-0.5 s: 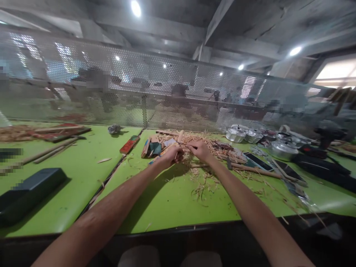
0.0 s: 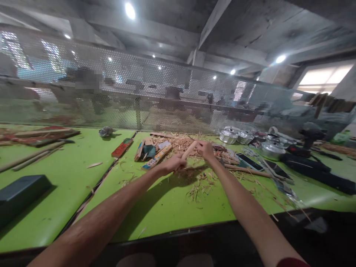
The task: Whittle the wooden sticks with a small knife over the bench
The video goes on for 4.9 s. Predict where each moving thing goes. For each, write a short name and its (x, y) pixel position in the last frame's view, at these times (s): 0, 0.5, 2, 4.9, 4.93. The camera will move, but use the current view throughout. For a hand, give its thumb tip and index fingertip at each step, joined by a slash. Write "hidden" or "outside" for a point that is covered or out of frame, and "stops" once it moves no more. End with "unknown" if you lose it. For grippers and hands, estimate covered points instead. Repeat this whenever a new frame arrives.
small carving knife: (198, 144) (182, 149) (200, 139) (181, 150) (181, 149)
right hand: (195, 142)/(193, 144) (182, 149)/(178, 149) (199, 141)/(198, 145) (180, 150)/(177, 149) (181, 150)/(177, 149)

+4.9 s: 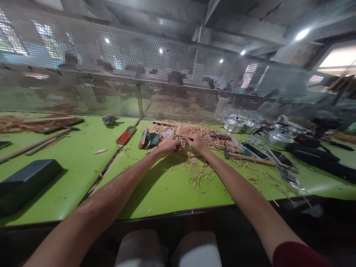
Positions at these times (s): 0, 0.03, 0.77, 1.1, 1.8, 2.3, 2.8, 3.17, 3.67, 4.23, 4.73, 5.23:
short pale wooden stick: (178, 133) (178, 133) (177, 134) (177, 133) (180, 133) (182, 135) (183, 132) (180, 131) (185, 137) (183, 135) (185, 138) (181, 135)
small carving knife: (185, 138) (184, 137) (184, 137) (183, 138) (184, 137) (187, 136) (200, 131) (187, 135) (194, 130) (198, 131) stops
left hand: (183, 146)/(178, 142) (183, 146)/(179, 142) (183, 144)/(179, 142) (182, 145)/(178, 144) (184, 146)/(180, 143) (184, 148)/(181, 143) (189, 143)/(183, 140) (184, 144)/(180, 141) (186, 149)/(183, 144) (185, 148)/(182, 144) (186, 150)/(186, 147) (183, 147)/(182, 144)
right hand: (184, 138)/(180, 137) (184, 138)/(181, 137) (185, 138)/(181, 139) (184, 139)/(180, 138) (184, 138)/(181, 137) (187, 136)/(184, 136) (198, 128)/(195, 133) (185, 135)/(182, 135) (194, 132)/(192, 131) stops

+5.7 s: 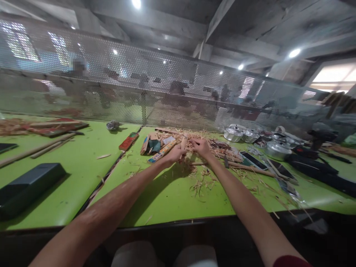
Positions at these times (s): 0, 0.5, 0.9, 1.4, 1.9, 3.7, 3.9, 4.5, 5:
short pale wooden stick: (184, 146) (189, 146) (179, 140) (173, 134) (181, 144) (186, 142) (184, 141) (193, 145) (176, 143)
small carving knife: (193, 141) (205, 138) (202, 139) (187, 139) (196, 137) (189, 148) (187, 147) (201, 142) (195, 137)
left hand: (188, 154)/(185, 151) (190, 157)/(187, 159) (182, 141)/(182, 153) (181, 135)/(180, 135) (188, 151)/(191, 140) (189, 150)/(183, 148) (191, 152)/(183, 148) (193, 156)/(188, 153) (185, 143)/(185, 141)
right hand: (190, 141)/(188, 141) (203, 136)/(201, 143) (198, 137)/(200, 143) (182, 144)/(184, 146) (189, 138)/(192, 140) (191, 149)/(190, 149) (191, 148)/(190, 148) (201, 143)/(200, 144) (186, 139)/(187, 144)

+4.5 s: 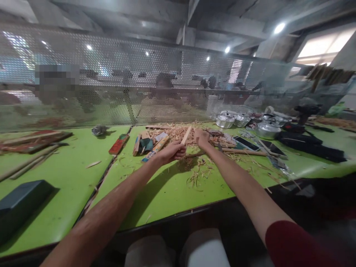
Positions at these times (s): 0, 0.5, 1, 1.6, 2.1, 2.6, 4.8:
short pale wooden stick: (185, 138) (168, 138) (180, 140) (177, 134) (175, 135) (179, 138) (173, 137)
small carving knife: (194, 133) (186, 129) (191, 128) (180, 138) (177, 138) (183, 139) hidden
left hand: (187, 149)/(181, 146) (177, 137)/(176, 135) (176, 142)/(181, 141) (182, 146)/(180, 143) (177, 145)/(178, 145) (181, 144)/(181, 146) (176, 144)/(174, 145)
right hand: (194, 134)/(193, 135) (177, 132)/(179, 138) (185, 129)/(184, 136) (183, 141)/(184, 141) (184, 139)/(183, 141) (187, 140)/(187, 140) (195, 133)/(195, 134)

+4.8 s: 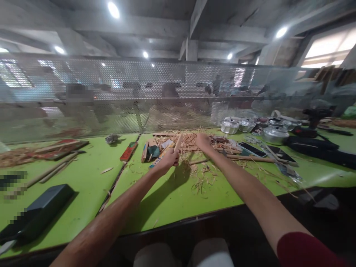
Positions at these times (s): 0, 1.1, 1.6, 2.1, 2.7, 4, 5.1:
short pale wooden stick: (178, 145) (181, 145) (172, 142) (164, 146) (182, 148) (182, 145) (182, 145)
left hand: (180, 152)/(179, 152) (184, 156)/(180, 155) (178, 149)/(177, 150) (172, 141)/(170, 149) (184, 164)/(181, 160) (188, 158)/(180, 158) (185, 155)/(179, 157)

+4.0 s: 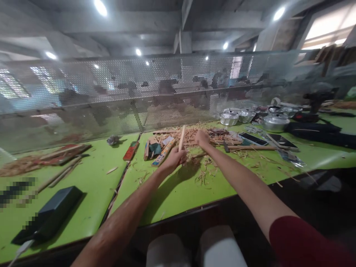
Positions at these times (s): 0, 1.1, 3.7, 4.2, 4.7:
short pale wooden stick: (182, 139) (182, 140) (174, 140) (177, 139) (180, 137)
right hand: (195, 136)/(193, 136) (195, 135)/(195, 136) (191, 133)/(193, 133) (186, 140)/(184, 140) unknown

